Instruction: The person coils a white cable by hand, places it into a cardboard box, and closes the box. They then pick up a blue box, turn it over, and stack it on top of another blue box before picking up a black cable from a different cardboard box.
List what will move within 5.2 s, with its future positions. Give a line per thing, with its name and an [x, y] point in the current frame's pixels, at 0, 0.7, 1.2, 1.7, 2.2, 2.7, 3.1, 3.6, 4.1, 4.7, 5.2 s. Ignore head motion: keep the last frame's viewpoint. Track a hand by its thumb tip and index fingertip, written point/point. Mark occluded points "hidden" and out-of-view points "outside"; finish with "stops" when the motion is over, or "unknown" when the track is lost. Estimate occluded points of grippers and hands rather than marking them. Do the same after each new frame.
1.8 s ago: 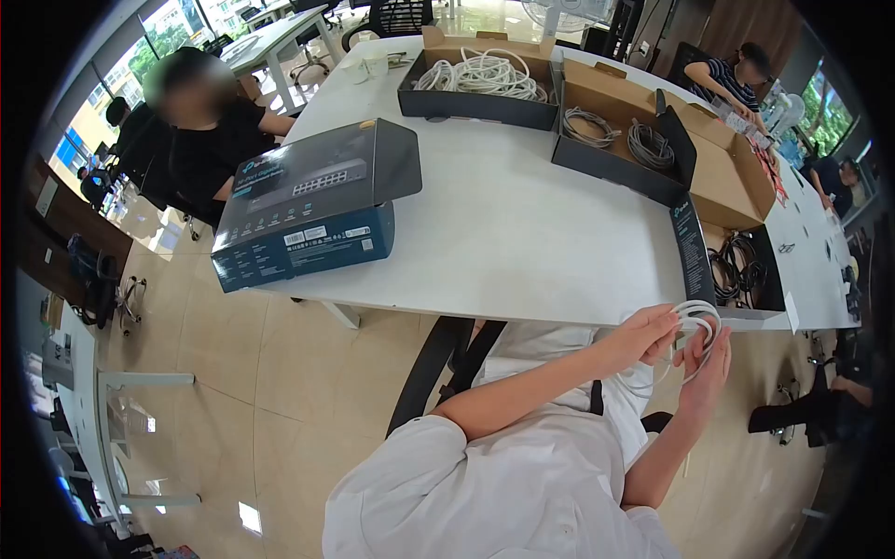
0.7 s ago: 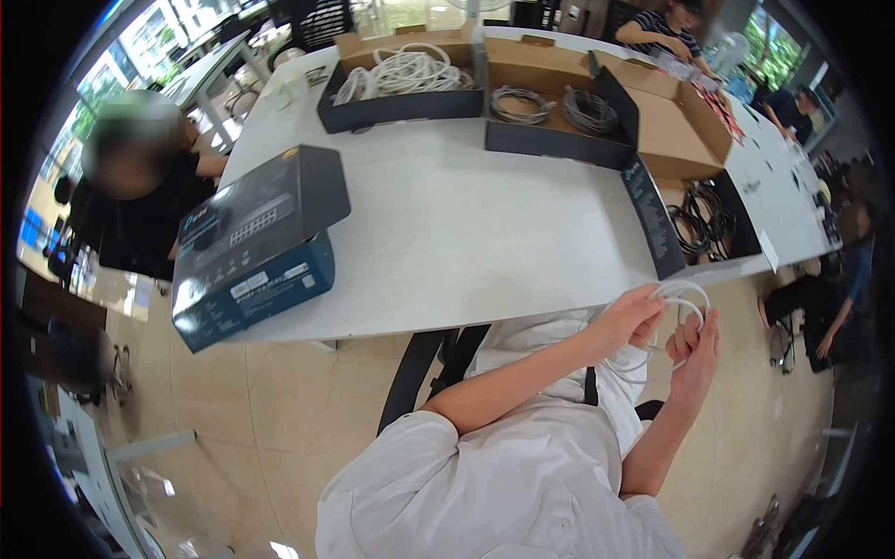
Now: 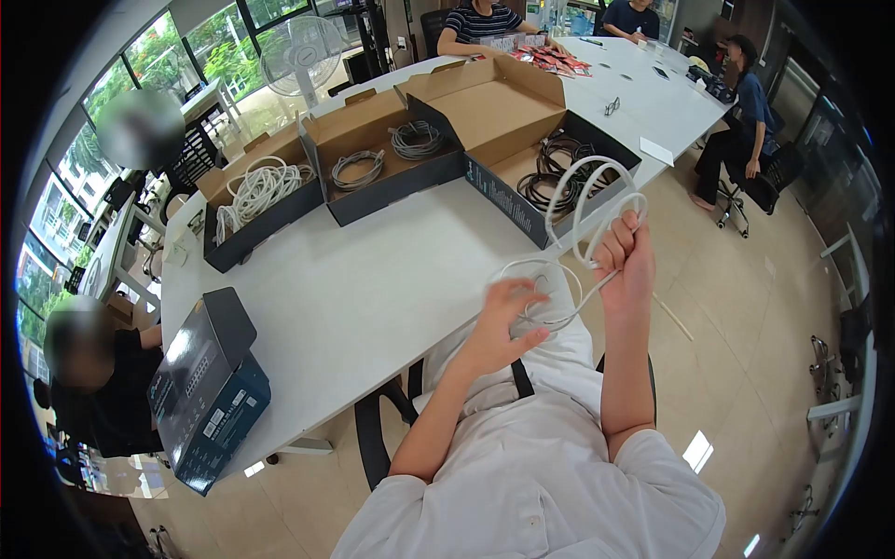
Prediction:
white cable: [585, 231] [510, 265] [520, 281] [543, 304] [542, 315] [529, 316] [478, 305] [382, 314] [315, 291] [376, 293] [283, 342]
left hand: [544, 316]/[538, 289] [458, 255]/[483, 233] [479, 263]/[521, 271] [488, 275]/[523, 272] [504, 286]/[510, 324] [507, 324]/[518, 331] [441, 312]/[446, 336] [317, 330]/[342, 355] [287, 327]/[310, 342] [312, 311]/[325, 338] [271, 403]/[299, 403]
right hand: [643, 212]/[633, 227] [568, 237]/[558, 267] [553, 251]/[551, 256] [560, 261]/[547, 280] [567, 258]/[553, 281] [557, 282]/[552, 283] [490, 287]/[488, 274] [446, 345]/[429, 289] [422, 393]/[406, 371] [463, 301]/[446, 288] [415, 377]/[399, 365]

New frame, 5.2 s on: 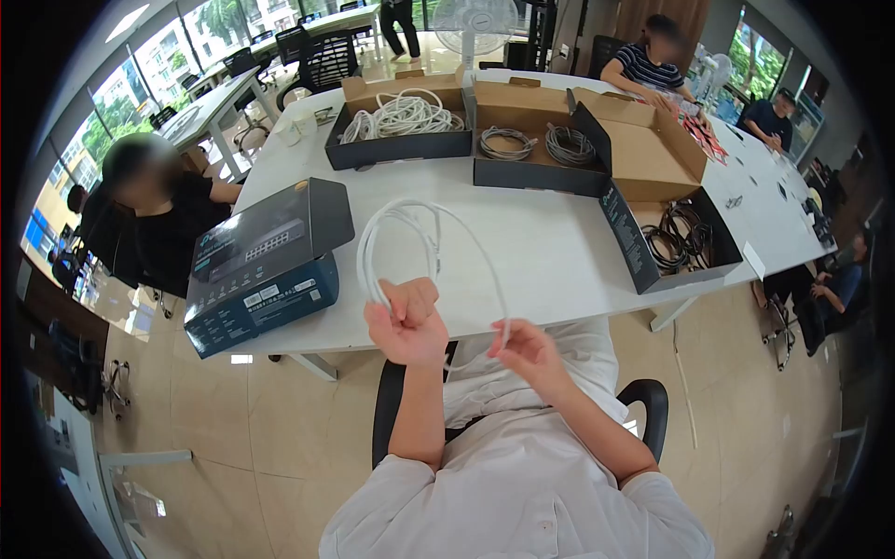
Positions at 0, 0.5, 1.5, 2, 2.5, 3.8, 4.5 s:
white cable: [406, 253] [441, 239] [584, 295] [613, 302] [583, 322] [563, 291] [580, 318]
left hand: [373, 302]/[397, 316] [414, 283]/[438, 299] [579, 314]/[574, 322] [571, 301]/[568, 340] [540, 281]/[532, 325] [519, 251]/[518, 291] [541, 265]/[534, 305]
right hand: [503, 346]/[493, 329] [533, 320]/[523, 301] [636, 330]/[607, 332] [631, 321]/[639, 275] [623, 299]/[583, 293] [599, 316]/[605, 289] [619, 284]/[613, 281]

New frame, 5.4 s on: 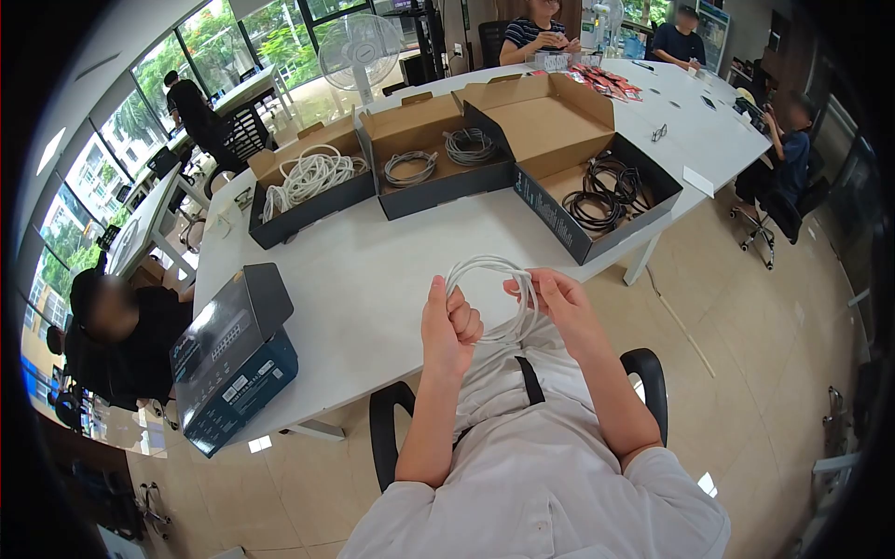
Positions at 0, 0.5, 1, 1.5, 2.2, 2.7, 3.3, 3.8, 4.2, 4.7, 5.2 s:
white cable: [492, 299] [504, 299] [506, 307] [500, 303] [500, 294] [493, 290] [474, 311] [489, 330] [455, 374] [416, 422] [380, 423]
left hand: [432, 277]/[445, 315] [447, 275]/[461, 313] [455, 279]/[465, 322] [440, 279]/[454, 320] [463, 295]/[476, 335] [455, 286]/[470, 326] [416, 270]/[433, 304] [432, 282]/[445, 325] [384, 333]/[427, 334] [357, 411]/[365, 390] [349, 412]/[339, 395]
right hand: [532, 277]/[518, 277] [508, 322]/[516, 257] [524, 332]/[512, 282] [526, 315]/[523, 269] [492, 316]/[516, 255] [476, 290]/[499, 269] [503, 317]/[484, 298] [544, 349]/[517, 369] [514, 403]/[472, 428] [466, 461]/[441, 484] [416, 461]/[396, 471]

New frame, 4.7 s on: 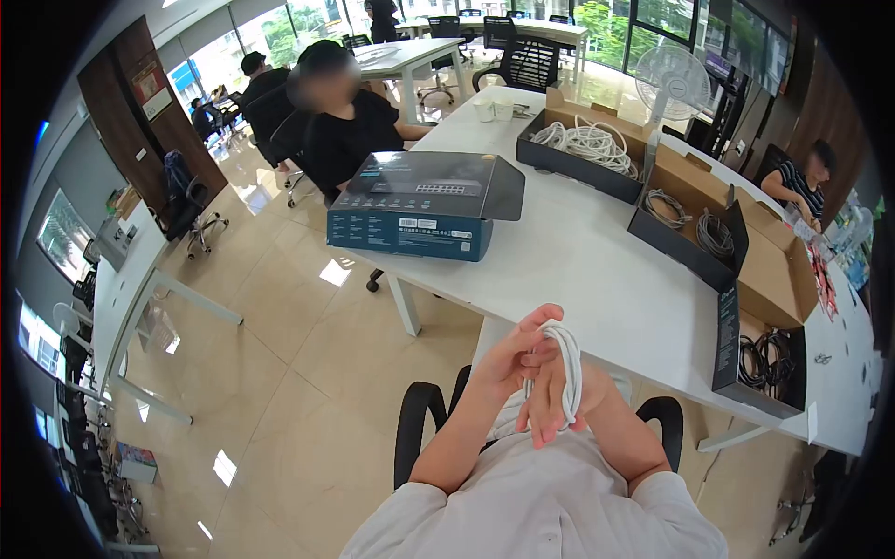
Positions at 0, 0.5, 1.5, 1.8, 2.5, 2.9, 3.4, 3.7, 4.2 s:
white cable: [562, 375] [527, 352] [603, 291] [636, 265] [695, 195] [657, 147] [620, 154] [605, 153] [608, 143]
left hand: [536, 328]/[553, 320] [520, 322]/[521, 305] [595, 280]/[594, 258] [593, 290]/[591, 269] [592, 291]/[599, 278] [587, 290]/[596, 279] [582, 295]/[594, 280] [579, 289]/[591, 275] [572, 286]/[585, 275]
right hand: [586, 429]/[554, 429] [548, 399]/[520, 392] [619, 298]/[605, 296] [654, 269]/[640, 268] [722, 186]/[706, 187] [668, 129]/[658, 134] [627, 139]/[625, 139] [613, 139]/[612, 139] [613, 133]/[618, 111]

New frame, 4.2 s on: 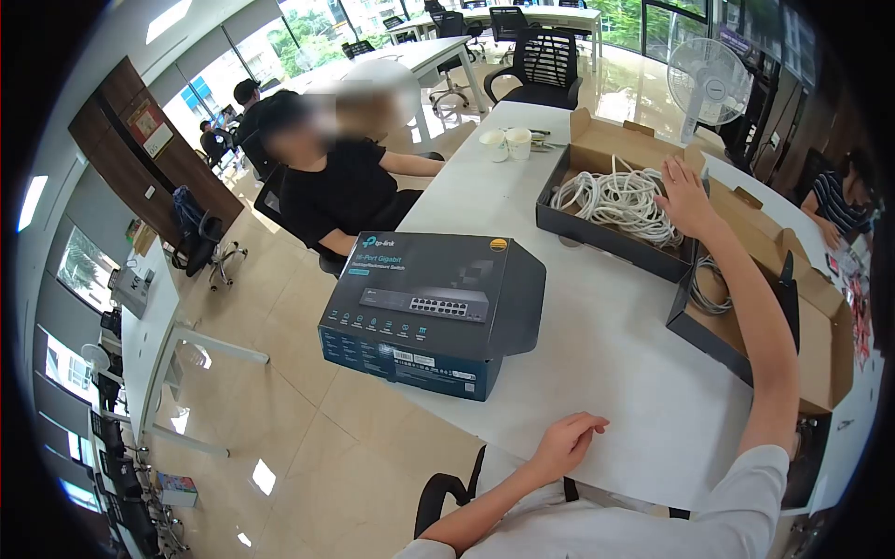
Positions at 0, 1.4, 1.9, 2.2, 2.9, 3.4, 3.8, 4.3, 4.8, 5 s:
blue TP-Link switch box: [424, 312] [453, 324] [481, 348] [478, 353] [481, 355] [480, 356] [486, 352] [498, 338] [501, 357] [517, 428]
left hand: [587, 432]/[603, 423] [261, 353]/[280, 304] [329, 400]/[354, 388] [352, 446]/[358, 415] [411, 457]/[382, 426] [408, 456]/[381, 430] [415, 454]/[383, 415] [417, 421]/[387, 388] [409, 423]/[380, 390] [364, 464]/[336, 426]
right hand: [659, 197]/[666, 163] [635, 201]/[576, 225] [601, 306]/[584, 317] [604, 358]/[586, 340] [585, 395]/[597, 351] [591, 392]/[592, 358] [594, 400]/[598, 346] [607, 389]/[611, 350] [591, 428]/[609, 359] [624, 493]/[670, 416]

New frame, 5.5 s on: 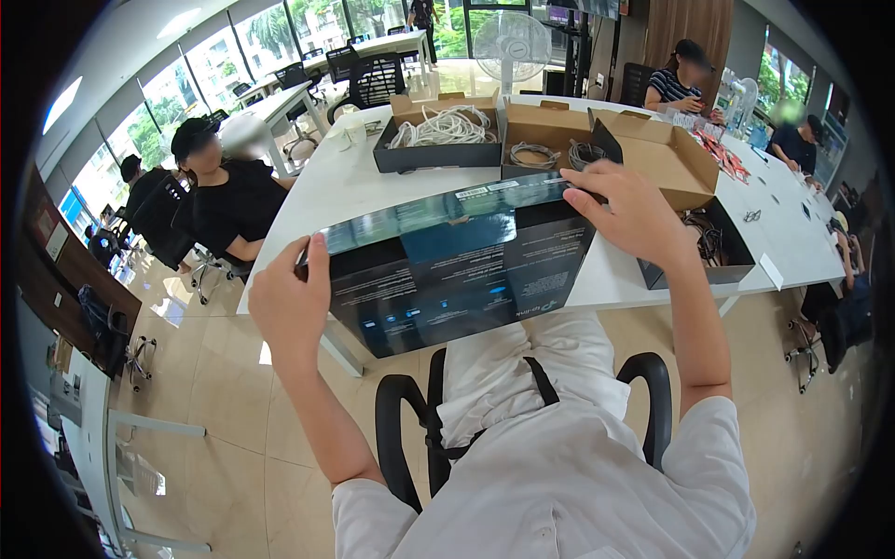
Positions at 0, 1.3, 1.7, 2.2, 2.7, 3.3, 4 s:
blue TP-Link switch box: [450, 266] [468, 244] [457, 253] [398, 254] [326, 249] [299, 256] [299, 256]
left hand: [316, 235]/[307, 246] [342, 232]/[315, 216] [340, 232]/[333, 215] [276, 275]/[265, 244] [315, 314]/[251, 311] [290, 338]/[252, 325] [420, 223]/[412, 193]
right hand: [568, 199]/[572, 175] [489, 257]/[491, 199] [545, 141]/[489, 161] [628, 76]/[589, 49] [463, 197]/[464, 166] [482, 255]/[475, 238] [492, 170]/[480, 142]

